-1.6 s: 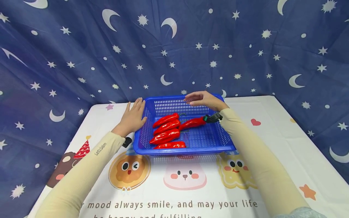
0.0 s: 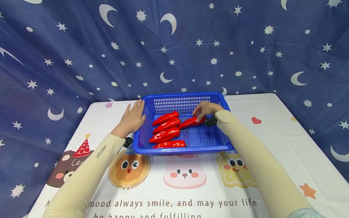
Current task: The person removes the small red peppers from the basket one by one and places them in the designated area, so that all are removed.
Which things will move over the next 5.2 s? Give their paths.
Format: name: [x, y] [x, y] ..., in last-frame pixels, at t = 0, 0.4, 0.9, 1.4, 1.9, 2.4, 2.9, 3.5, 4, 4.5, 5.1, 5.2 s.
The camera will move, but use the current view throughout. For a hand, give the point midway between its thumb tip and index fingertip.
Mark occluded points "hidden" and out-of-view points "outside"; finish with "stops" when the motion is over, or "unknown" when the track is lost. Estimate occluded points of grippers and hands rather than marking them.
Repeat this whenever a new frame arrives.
red chili pepper: [191, 122] [190, 122] [190, 122] [189, 118] [187, 110] [187, 99] [196, 90] [216, 84] [237, 84] [249, 90] [250, 104] [249, 106]
right hand: [194, 119] [194, 121] [194, 120] [194, 117] [191, 109] [193, 99] [202, 91] [224, 85] [243, 86] [254, 93] [256, 107] [255, 108]

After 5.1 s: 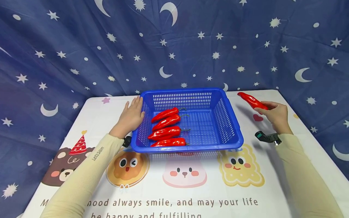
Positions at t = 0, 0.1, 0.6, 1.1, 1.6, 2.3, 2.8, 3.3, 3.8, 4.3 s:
red chili pepper: [252, 101] [251, 103] [245, 108] [243, 112] [242, 116] [242, 114] [242, 114] stops
right hand: [258, 104] [256, 105] [250, 111] [246, 115] [246, 117] [247, 117] [244, 118] [244, 117] [247, 115] [249, 107]

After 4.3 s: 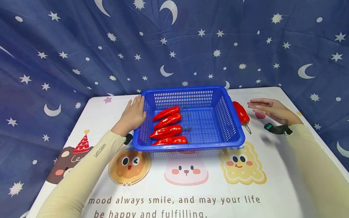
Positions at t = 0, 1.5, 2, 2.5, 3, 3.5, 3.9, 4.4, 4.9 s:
right hand: [251, 104] [191, 94] [178, 102] [172, 117] [170, 127] [173, 135] stops

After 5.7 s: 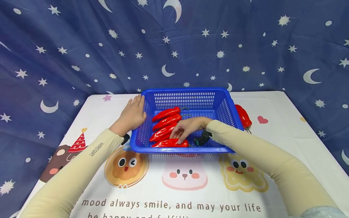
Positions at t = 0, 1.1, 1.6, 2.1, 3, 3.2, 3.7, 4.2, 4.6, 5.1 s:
red chili pepper: [172, 144] [170, 143] [166, 131] [167, 123] [186, 99] [194, 98] [225, 89] [247, 90] [255, 96] [261, 106]
right hand: [174, 142] [172, 142] [172, 130] [172, 121] [191, 98] [199, 97] [231, 89] [254, 92] [260, 98] [265, 108]

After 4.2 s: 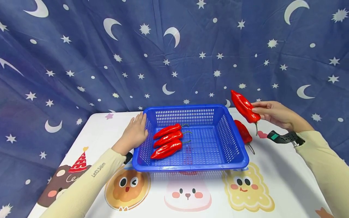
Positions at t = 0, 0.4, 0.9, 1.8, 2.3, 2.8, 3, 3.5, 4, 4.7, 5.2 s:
red chili pepper: [245, 107] [252, 112] [259, 121] [260, 128] [258, 129] stops
right hand: [251, 108] [257, 114] [263, 123] [263, 131] [261, 131] [260, 131] [260, 131] [259, 131] [258, 130] [262, 129] [269, 124]

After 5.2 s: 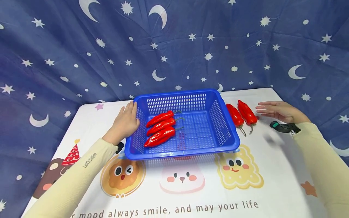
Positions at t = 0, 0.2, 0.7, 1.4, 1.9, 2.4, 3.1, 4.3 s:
right hand: [260, 106] [262, 102] [261, 93] [244, 87] [234, 87] [217, 89] [189, 97] [165, 113]

